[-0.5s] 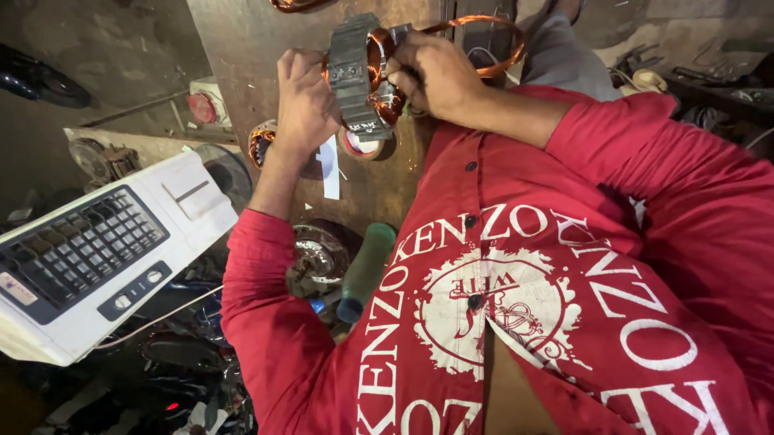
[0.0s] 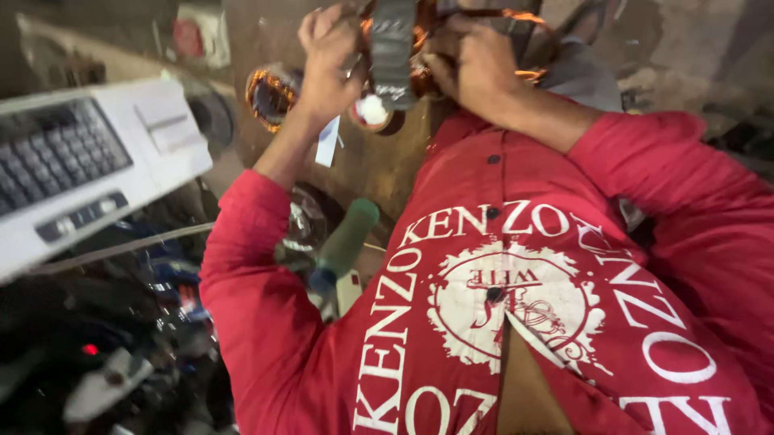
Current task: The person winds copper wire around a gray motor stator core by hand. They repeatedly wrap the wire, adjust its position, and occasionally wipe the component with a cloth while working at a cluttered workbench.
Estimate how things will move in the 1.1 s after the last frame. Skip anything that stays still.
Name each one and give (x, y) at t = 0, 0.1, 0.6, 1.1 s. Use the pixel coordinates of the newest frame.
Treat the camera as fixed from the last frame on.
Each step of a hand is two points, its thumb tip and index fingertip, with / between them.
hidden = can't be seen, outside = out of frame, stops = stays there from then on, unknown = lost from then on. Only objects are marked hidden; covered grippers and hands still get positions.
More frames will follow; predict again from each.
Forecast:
gray motor stator with copper coils: (394, 51) (396, 50) (374, 67) (374, 67)
left hand: (362, 68)/(362, 45) (344, 56)/(334, 30) (270, 158)/(239, 144) (368, 187)/(346, 175)
right hand: (427, 61)/(426, 51) (436, 69)/(430, 54) (588, 23)/(590, 16) (619, 70)/(614, 57)

